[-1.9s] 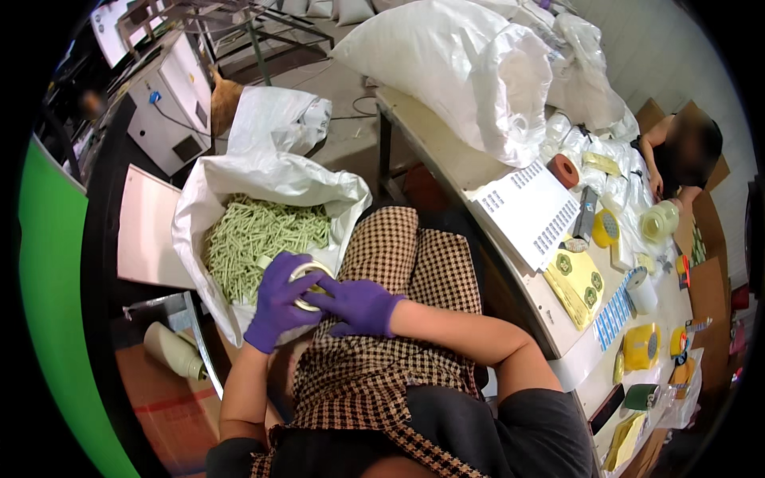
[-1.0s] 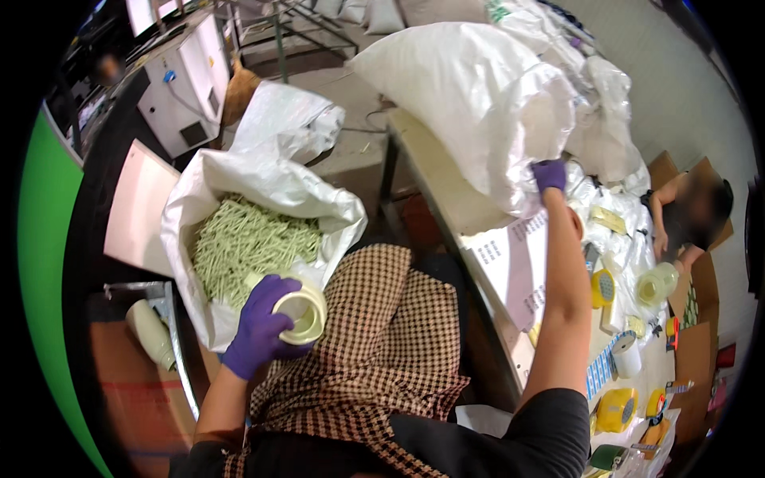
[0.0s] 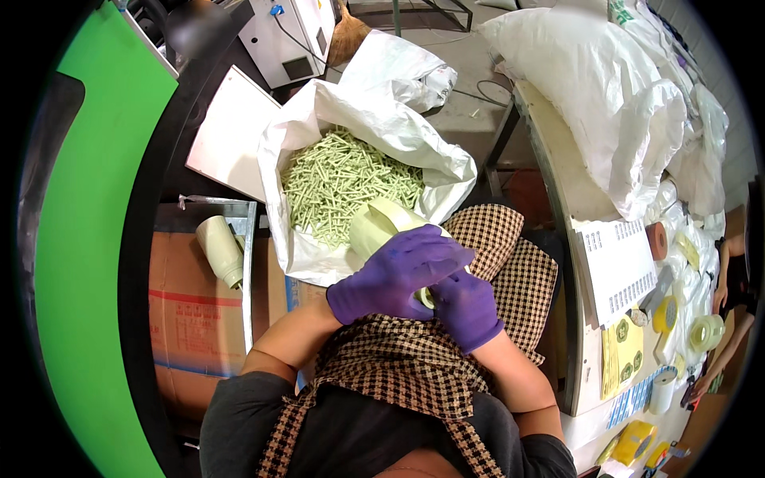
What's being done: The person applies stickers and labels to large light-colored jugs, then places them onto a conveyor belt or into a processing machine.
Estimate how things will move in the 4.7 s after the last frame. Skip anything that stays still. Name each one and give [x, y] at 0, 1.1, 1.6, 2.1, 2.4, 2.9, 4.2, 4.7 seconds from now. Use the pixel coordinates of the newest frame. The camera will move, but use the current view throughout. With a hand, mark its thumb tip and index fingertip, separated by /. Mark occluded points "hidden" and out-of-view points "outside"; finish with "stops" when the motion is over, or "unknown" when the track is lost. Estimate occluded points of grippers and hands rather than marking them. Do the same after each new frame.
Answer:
pale green plastic jug: [392, 243] [502, 271] [502, 271] [505, 277] [503, 278] [508, 273] [502, 290] [497, 292]
small blue and white sticker: hidden hidden hidden [606, 341] [544, 249] [540, 241] hidden hidden
left hand: [440, 307]/[465, 258] [456, 351]/[481, 371] [455, 350]/[480, 368] [467, 352]/[488, 373] [468, 359]/[490, 368] [471, 353]/[496, 376] [459, 371]/[465, 370] [430, 355]/[438, 355]
right hand: [436, 294]/[428, 284] [608, 400]/[613, 399] [612, 397]/[619, 398] [607, 346]/[610, 346] [554, 246]/[552, 249] [552, 229]/[572, 213] [497, 344]/[512, 316] [498, 348]/[507, 320]

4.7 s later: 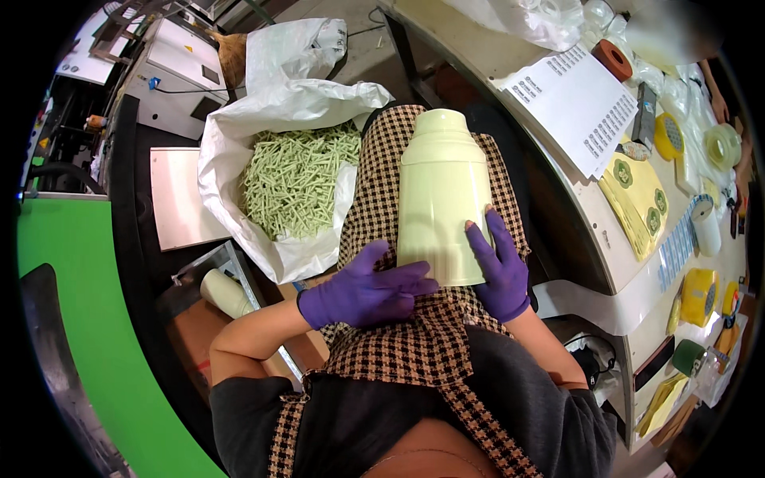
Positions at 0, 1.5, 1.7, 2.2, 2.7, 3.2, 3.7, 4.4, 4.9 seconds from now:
pale green plastic jug: [443, 200] [451, 199] [445, 195] [423, 207] [431, 212] [425, 219] [452, 204] [458, 208] [458, 208]
green flower-shaped sticker: [623, 173] [623, 173] [637, 182] [524, 229] [438, 231] hidden hidden hidden hidden
yellow sticker backing sheet: hidden hidden hidden hidden hidden hidden [619, 174] [631, 167] [638, 171]
left hand: [407, 297]/[415, 293] [422, 118]/[428, 96] [437, 111]/[439, 85] [397, 114]/[420, 111] [394, 118]/[420, 114] [409, 120]/[411, 135] [465, 107]/[454, 101] [556, 165]/[581, 144] [566, 160]/[570, 152]
right hand: [483, 257]/[467, 224] [620, 170]/[624, 170] [647, 173]/[625, 183] [542, 214]/[539, 206] [461, 217]/[457, 205] [448, 296]/[450, 237] [632, 158]/[635, 136] [628, 186]/[650, 166] [599, 168]/[602, 162]

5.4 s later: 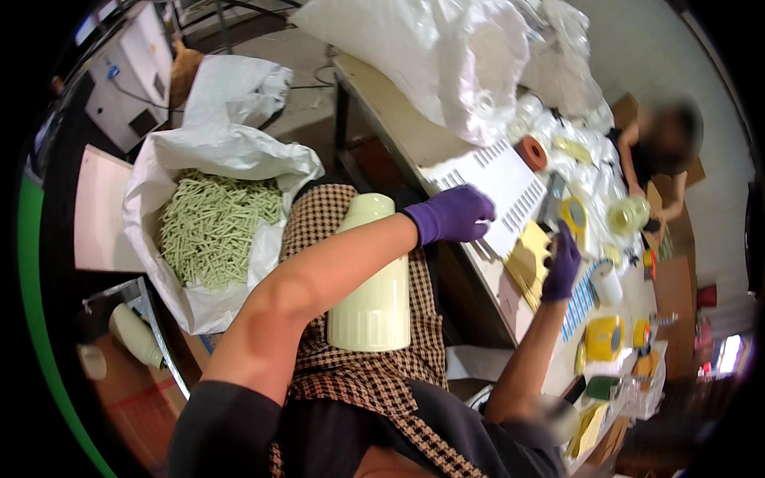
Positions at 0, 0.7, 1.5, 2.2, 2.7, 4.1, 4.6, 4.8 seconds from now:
pale green plastic jug: [369, 281] [367, 291] [370, 292] [445, 309] [630, 180] hidden hidden hidden
pale green plastic jug: [136, 336] [136, 336] [136, 336] [136, 336] [136, 336] [105, 376] [159, 344] [206, 327]
left hand: [480, 227]/[484, 220] [370, 223]/[377, 197] [383, 276]/[390, 197] [448, 316]/[491, 240] [299, 247]/[303, 232] [96, 397]/[97, 388] [143, 395]/[141, 378] [126, 345]/[131, 311]
right hand: [550, 233]/[550, 222] [405, 296]/[394, 282] [410, 292]/[396, 277] [498, 281]/[511, 247] [593, 230]/[597, 213] [336, 295]/[306, 288] [312, 317]/[288, 300] [287, 369]/[267, 304]

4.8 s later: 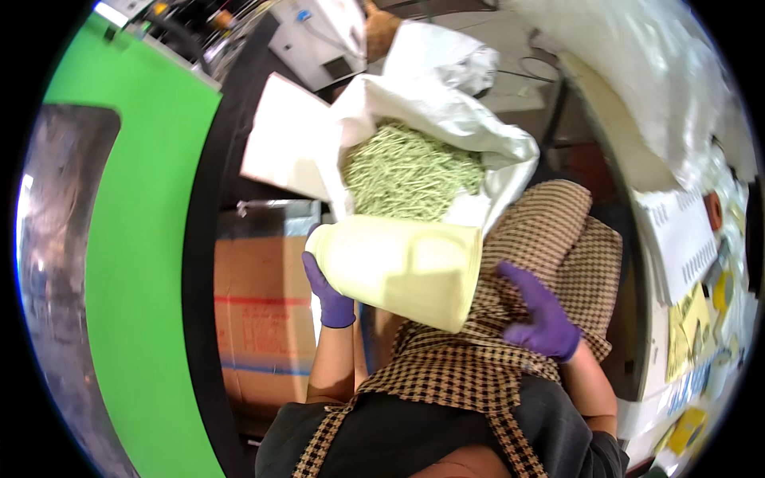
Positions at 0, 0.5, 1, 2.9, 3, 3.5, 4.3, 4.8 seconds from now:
pale green plastic jug: [397, 269] [602, 287] [625, 293] [601, 264] [591, 258] [463, 226] [513, 225] [488, 196]
left hand: [302, 257]/[321, 227] [530, 252]/[519, 199] [535, 367]/[549, 359] [531, 330]/[548, 294] [488, 228]/[481, 174] [383, 228]/[363, 176] [501, 251]/[503, 216] [477, 239]/[449, 236]
right hand: [499, 337]/[504, 269] [531, 354]/[537, 326] [529, 345]/[532, 323] [537, 344]/[535, 336] [547, 342]/[539, 326] [533, 275]/[529, 254] [507, 292]/[501, 252] [693, 148]/[697, 148]

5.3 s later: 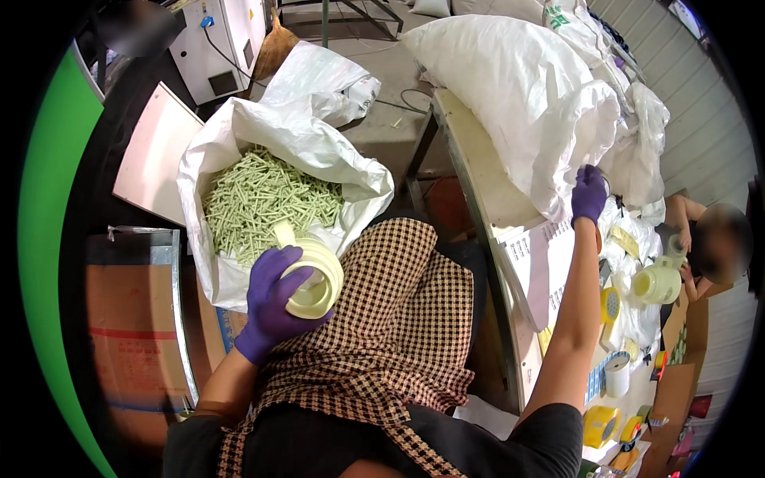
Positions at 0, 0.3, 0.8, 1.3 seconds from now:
translucent white plastic ring: [594, 178] [406, 288] [366, 337] hidden
left hand: [326, 309]/[309, 270] [331, 307]/[309, 262] [337, 313]/[301, 249] [360, 322]/[363, 277]
right hand: [579, 171]/[583, 168] [428, 307]/[424, 285] [358, 356]/[359, 341] [351, 315]/[345, 307]

